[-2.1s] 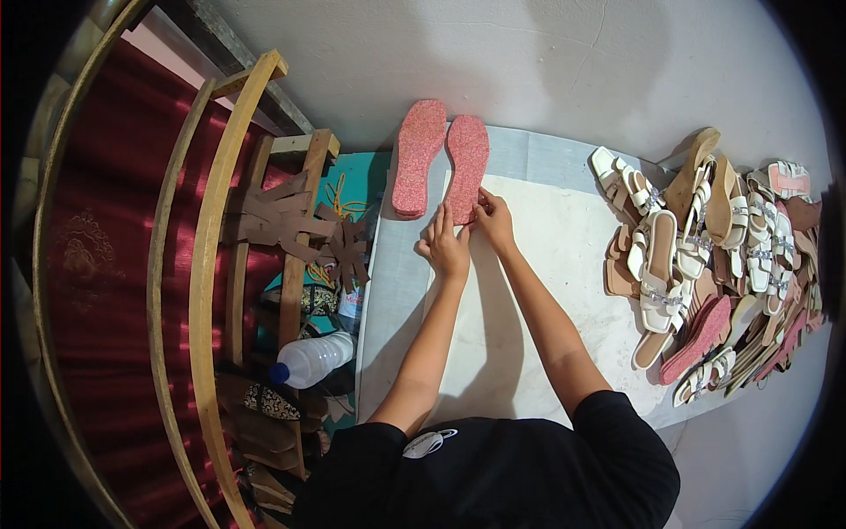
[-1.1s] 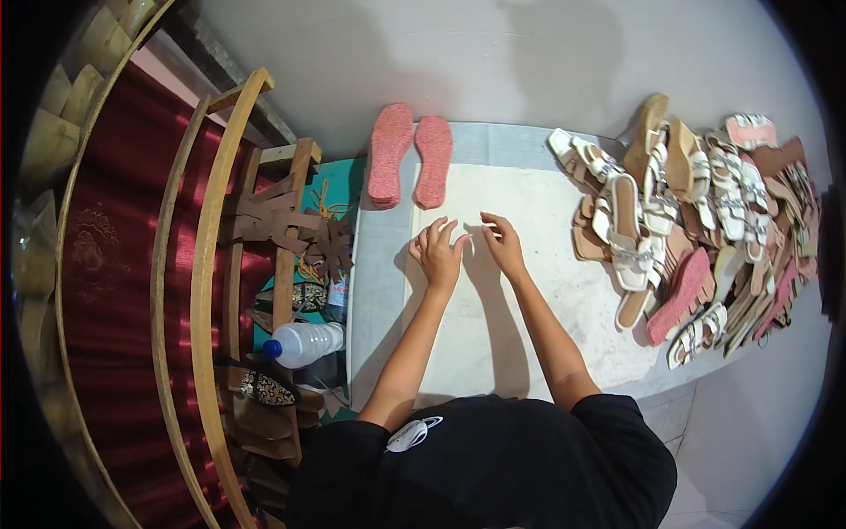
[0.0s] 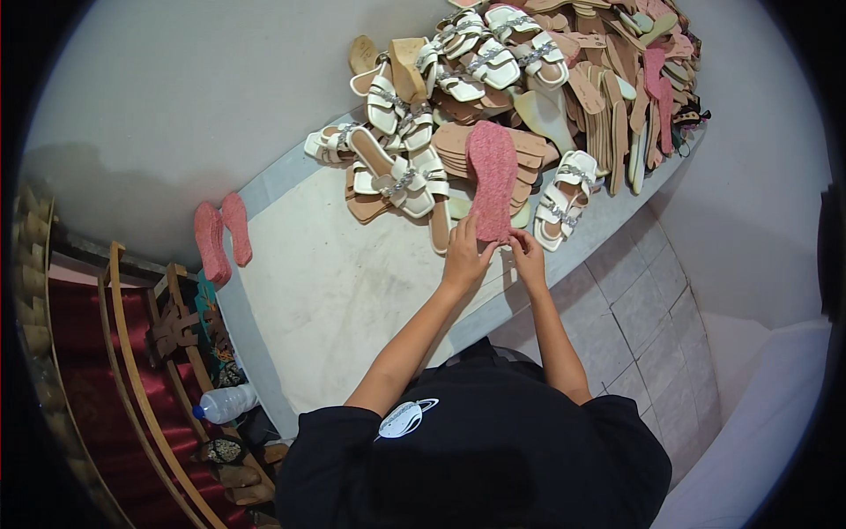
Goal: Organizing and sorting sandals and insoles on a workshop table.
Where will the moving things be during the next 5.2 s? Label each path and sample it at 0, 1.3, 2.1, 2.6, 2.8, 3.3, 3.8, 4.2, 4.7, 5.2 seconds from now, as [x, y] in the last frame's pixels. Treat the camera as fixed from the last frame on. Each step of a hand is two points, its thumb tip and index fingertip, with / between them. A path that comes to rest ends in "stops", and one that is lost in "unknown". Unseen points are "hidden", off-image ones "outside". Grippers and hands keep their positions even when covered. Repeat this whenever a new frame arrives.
pink speckled insole: [493, 180] [490, 175] [483, 172] [449, 193] [404, 218] [325, 277] [314, 305] [298, 302] [269, 281] [244, 237]
left hand: [495, 245]/[475, 214] [493, 233]/[468, 205] [488, 220]/[473, 201] [444, 229]/[445, 218] [406, 253]/[407, 240] [336, 310]/[338, 297] [320, 333]/[322, 319] [311, 331]/[312, 320] [284, 306]/[285, 296] [256, 263]/[256, 256]
right hand: [511, 239]/[509, 230] [499, 223]/[491, 215] [492, 220]/[488, 210] [469, 233]/[467, 218] [433, 258]/[433, 227] [366, 281]/[346, 256] [321, 296]/[300, 288] [297, 296]/[276, 275] [294, 266]/[290, 241] [277, 268]/[273, 250]

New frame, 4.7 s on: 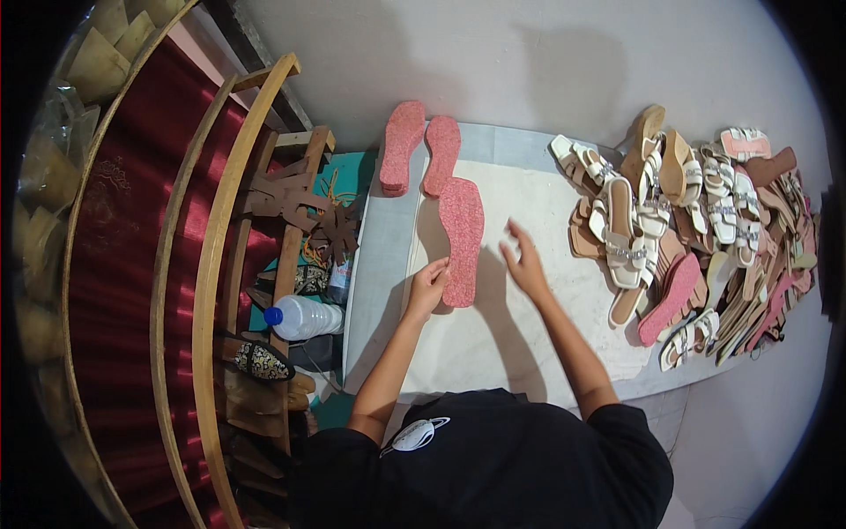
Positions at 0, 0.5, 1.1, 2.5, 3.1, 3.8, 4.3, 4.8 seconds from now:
pink speckled insole: [461, 241] [455, 176] [442, 153] stops
left hand: [451, 270]/[453, 260] [443, 207]/[443, 199] [439, 213]/[422, 189] [438, 207]/[433, 194] [495, 252]/[494, 229] [624, 342]/[637, 326] [627, 330]/[643, 311] [627, 327]/[640, 314]
right hand: [501, 247]/[511, 222] [466, 229]/[469, 209] [449, 195]/[454, 179] [445, 198]/[453, 180] [509, 252]/[509, 234] [629, 345]/[641, 335] [625, 331]/[654, 321] [625, 331]/[650, 320]

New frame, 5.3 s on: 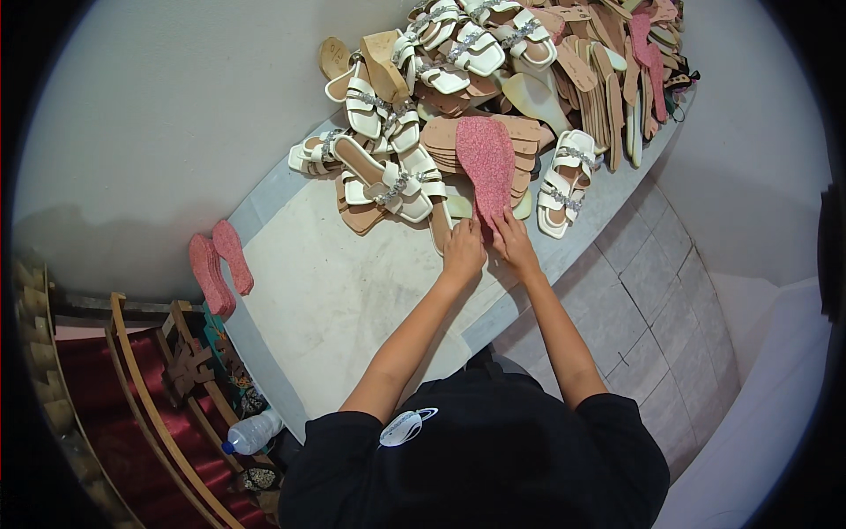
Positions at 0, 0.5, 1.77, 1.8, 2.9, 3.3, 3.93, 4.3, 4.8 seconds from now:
pink speckled insole: [488, 176] [488, 177] [375, 239] [368, 245] [301, 347] [271, 329] [236, 273] [229, 256] [233, 254]
left hand: [478, 241]/[477, 217] [476, 237]/[473, 223] [391, 269]/[389, 257] [382, 274]/[381, 263] [315, 371]/[312, 359] [288, 352]/[285, 342] [252, 304]/[252, 300] [268, 296]/[239, 298] [270, 287]/[242, 289]
right hand: [491, 238]/[494, 213] [493, 234]/[495, 214] [426, 310]/[411, 287] [419, 318]/[404, 295] [305, 326]/[282, 322] [269, 283]/[264, 270] [275, 302]/[268, 282] [256, 275]/[253, 257] [260, 271]/[258, 255]

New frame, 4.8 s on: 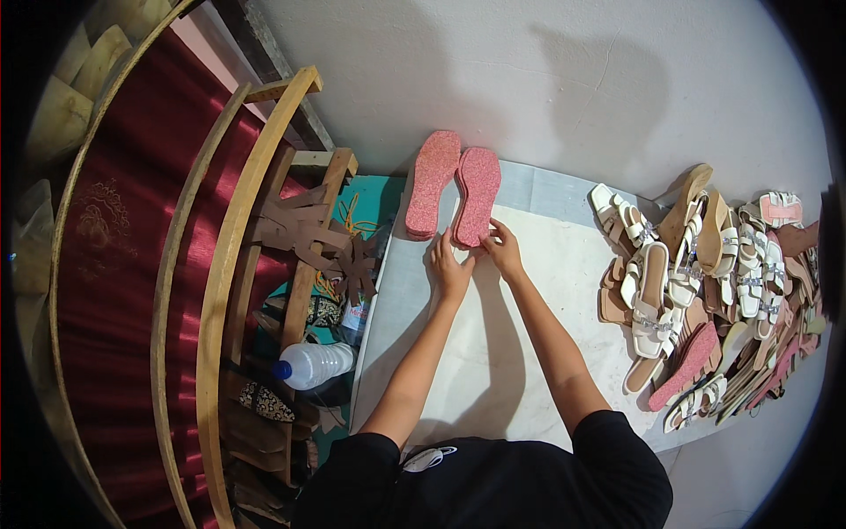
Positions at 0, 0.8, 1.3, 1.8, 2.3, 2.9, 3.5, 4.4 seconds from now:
left hand: [472, 257]/[449, 230] [471, 253]/[451, 229] [471, 254]/[451, 229] [474, 254]/[461, 229] [474, 256]/[461, 231] [473, 260]/[461, 225] [562, 350]/[575, 333] [627, 395]/[658, 376]
right hand: [481, 236]/[488, 218] [478, 235]/[486, 218] [480, 238]/[486, 219] [478, 238]/[485, 223] [477, 239]/[491, 225] [488, 246]/[495, 224] [571, 354]/[593, 335] [638, 389]/[659, 384]

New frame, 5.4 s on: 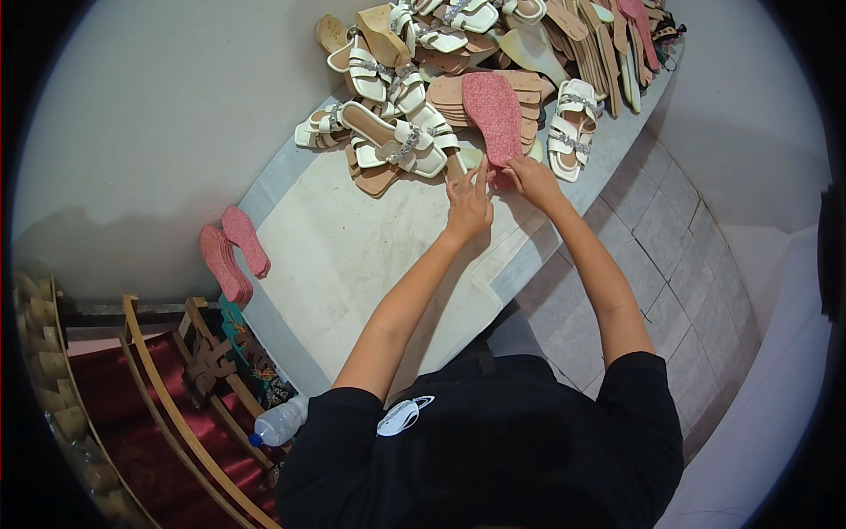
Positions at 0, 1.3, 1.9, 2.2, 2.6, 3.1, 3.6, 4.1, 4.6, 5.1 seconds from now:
pink speckled insole: [497, 128] [339, 213] [323, 274] [329, 284] [316, 295] [277, 282] [247, 239] stops
left hand: [484, 203]/[481, 161] [355, 245]/[361, 241] [340, 301]/[345, 297] [348, 315]/[352, 310] [338, 325]/[341, 320] [299, 308]/[300, 301] [281, 278]/[253, 284] [287, 264]/[259, 271] [283, 267]/[261, 271] [279, 269]/[261, 272]
right hand: [506, 173]/[506, 165] [398, 291]/[376, 267] [359, 284]/[324, 273] [323, 244]/[296, 221] [297, 223]/[286, 200] [322, 303]/[310, 284] [278, 255]/[271, 235] [272, 255]/[265, 236] [272, 254]/[266, 236] [271, 256]/[265, 243]

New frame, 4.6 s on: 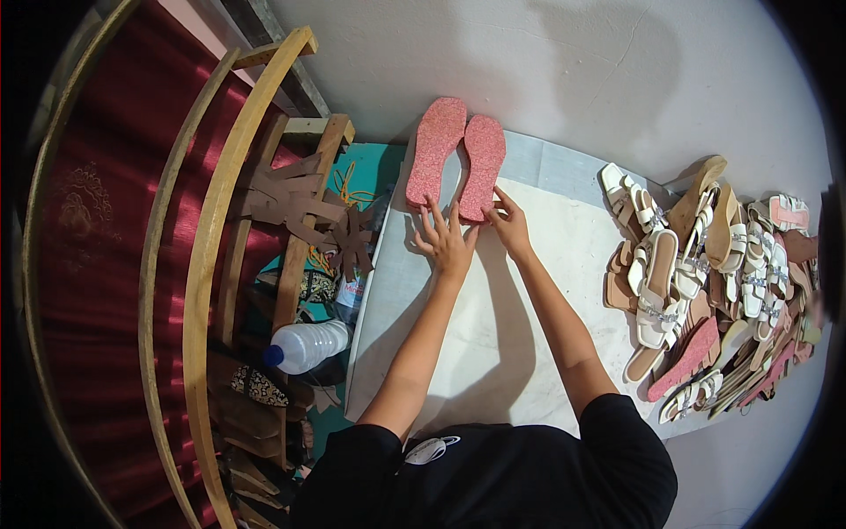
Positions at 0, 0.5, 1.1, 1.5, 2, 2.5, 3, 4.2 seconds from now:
left hand: [475, 228]/[456, 204] [471, 224]/[456, 205] [471, 225]/[455, 207] [471, 224]/[463, 208] [461, 233]/[463, 208] [491, 264]/[493, 232] [573, 353]/[591, 329] [647, 388]/[659, 355]
right hand: [484, 209]/[494, 186] [483, 210]/[489, 192] [479, 212]/[488, 194] [479, 211]/[488, 194] [481, 217]/[486, 198] [515, 267]/[523, 243] [589, 361]/[603, 347] [639, 402]/[663, 385]

